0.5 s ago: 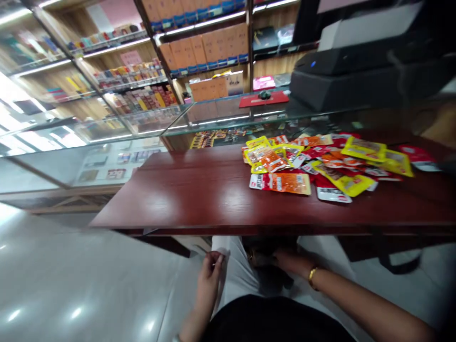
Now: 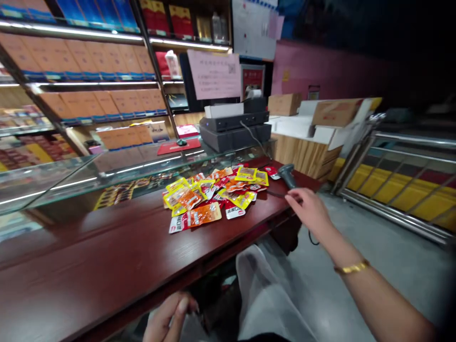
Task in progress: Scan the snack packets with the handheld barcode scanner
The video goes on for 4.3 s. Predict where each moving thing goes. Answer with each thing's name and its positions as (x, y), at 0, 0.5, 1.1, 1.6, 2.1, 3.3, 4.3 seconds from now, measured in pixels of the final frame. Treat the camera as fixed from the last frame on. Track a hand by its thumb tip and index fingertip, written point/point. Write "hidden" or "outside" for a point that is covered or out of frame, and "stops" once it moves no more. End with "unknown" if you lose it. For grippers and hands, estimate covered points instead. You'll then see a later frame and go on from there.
gray handheld barcode scanner: (287, 176) (285, 172) (279, 179) (234, 221) (225, 209) (141, 184) (159, 184)
orange snack packet: (204, 215) (204, 215) (204, 215) (206, 214) (200, 213) (123, 201) (89, 224)
right hand: (284, 198)/(285, 195) (279, 182)/(286, 177) (273, 187)/(277, 187) (235, 237)/(237, 232) (221, 227)/(227, 222) (144, 202)/(148, 198) (163, 198)/(167, 196)

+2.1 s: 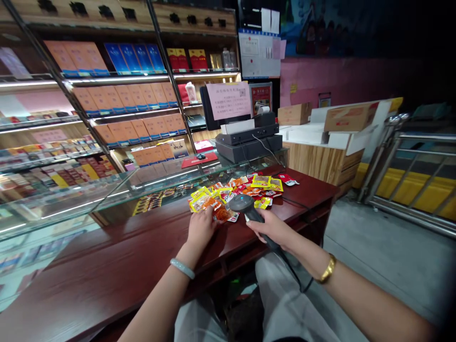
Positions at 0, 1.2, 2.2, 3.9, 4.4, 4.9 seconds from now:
gray handheld barcode scanner: (246, 207) (177, 190) (190, 190) (188, 189) (198, 187) (200, 184)
orange snack packet: (222, 215) (162, 205) (139, 223) hidden (135, 234) (135, 234)
red and white snack packet: (202, 226) (202, 226) (202, 226) (128, 231) stops
left hand: (219, 220)/(213, 213) (167, 207)/(164, 212) (140, 221)/(126, 223) (160, 213)/(153, 215) (210, 204)/(197, 208) (188, 203)/(184, 207)
right hand: (243, 223)/(247, 220) (179, 204)/(182, 202) (192, 202)/(195, 201) (193, 201)/(196, 200) (202, 198)/(205, 196) (205, 195)/(206, 194)

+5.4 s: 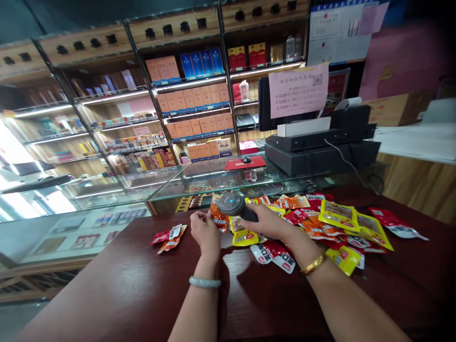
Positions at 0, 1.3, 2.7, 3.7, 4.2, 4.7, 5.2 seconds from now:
gray handheld barcode scanner: (234, 205) (240, 203) (246, 198) (246, 198) (244, 201) stops
orange snack packet: (218, 215) (200, 237) stops
yellow snack packet: (244, 237) (244, 237) hidden (192, 225) stops
yellow snack packet: hidden hidden (244, 215) (244, 215) (244, 215) (244, 215) (235, 213)
right hand: (241, 224)/(238, 218) (242, 219)/(245, 217) (248, 212)/(249, 211) (246, 214)/(248, 212) (245, 215)/(248, 214) stops

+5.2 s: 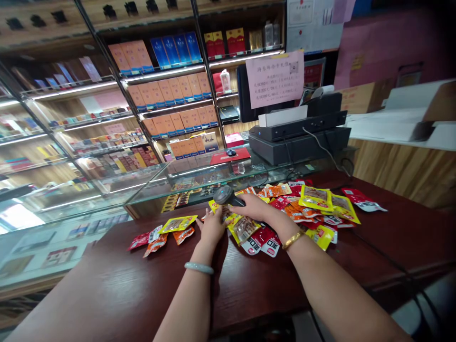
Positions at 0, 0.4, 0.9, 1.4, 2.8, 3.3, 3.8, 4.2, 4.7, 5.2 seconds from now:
gray handheld barcode scanner: (227, 197) (226, 195) (216, 206) (219, 203) (216, 207) (217, 204) (226, 195) (226, 194) (225, 197) (218, 207)
yellow snack packet: (217, 208) (190, 201) (182, 203) (178, 224) (164, 236) stops
orange snack packet: (211, 221) (211, 221) (211, 221) (211, 221) (187, 204) (170, 212) (122, 253) stops
yellow snack packet: (243, 228) (243, 228) (243, 228) (243, 228) (243, 228) (243, 228) (243, 228) (246, 229) (210, 212) (183, 211)
left hand: (228, 221)/(221, 206) (196, 208)/(189, 199) (187, 207)/(180, 200) (175, 217)/(159, 210) (185, 208)/(193, 212) (172, 214)/(174, 218) (176, 216)/(164, 216) (236, 225)/(228, 221) (195, 209)/(192, 212) (169, 215)/(168, 220)
right hand: (230, 211)/(232, 209) (228, 211)/(228, 208) (220, 223)/(221, 219) (222, 220)/(223, 216) (221, 223)/(221, 218) (221, 221)/(221, 216) (229, 210)/(231, 208) (230, 209)/(231, 207) (228, 211)/(232, 212) (225, 224)/(222, 219)

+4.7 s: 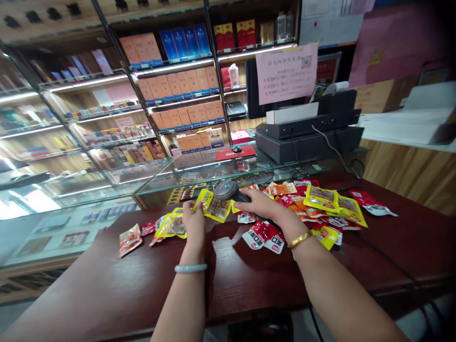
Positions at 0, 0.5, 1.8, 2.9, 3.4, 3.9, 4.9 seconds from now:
gray handheld barcode scanner: (229, 192) (222, 201) (247, 182) (239, 213) (244, 232) (251, 256) (270, 243)
yellow snack packet: (214, 205) (191, 203) (185, 243) stops
yellow snack packet: hidden hidden hidden (201, 208) (176, 234) (151, 252) (145, 267)
left hand: (199, 202)/(197, 204) (175, 206)/(173, 211) unknown
right hand: (232, 206)/(236, 206) (228, 217)/(226, 213) (244, 194)/(249, 196) (237, 230)/(238, 224) unknown

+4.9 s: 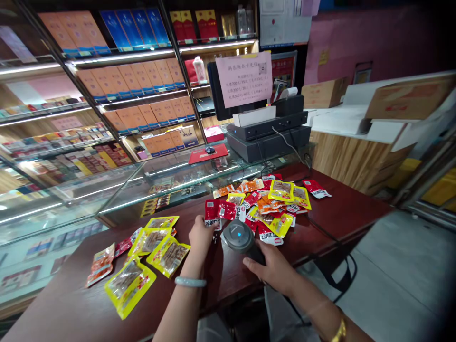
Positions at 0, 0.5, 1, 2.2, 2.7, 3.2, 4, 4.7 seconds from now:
gray handheld barcode scanner: (241, 240) (197, 254) (207, 254) (229, 254) (198, 280) (226, 261) (243, 245) (236, 246)
red and white snack packet: (212, 214) (179, 236) (142, 261) (139, 267) (139, 267) hidden hidden hidden
red and white snack packet: (231, 211) (231, 211) (231, 211) (198, 242) (171, 255) (122, 257) (125, 252) (125, 252)
red and white snack packet: hidden (240, 234) (240, 234) (240, 234) (240, 234) (240, 234) (221, 238) (161, 257)
right hand: (243, 261)/(241, 252) (198, 278)/(200, 270) (208, 277)/(210, 269) (231, 276)/(230, 266) (201, 310)/(203, 303) (229, 287)/(228, 275) (244, 267)/(243, 255) (237, 267)/(235, 254)

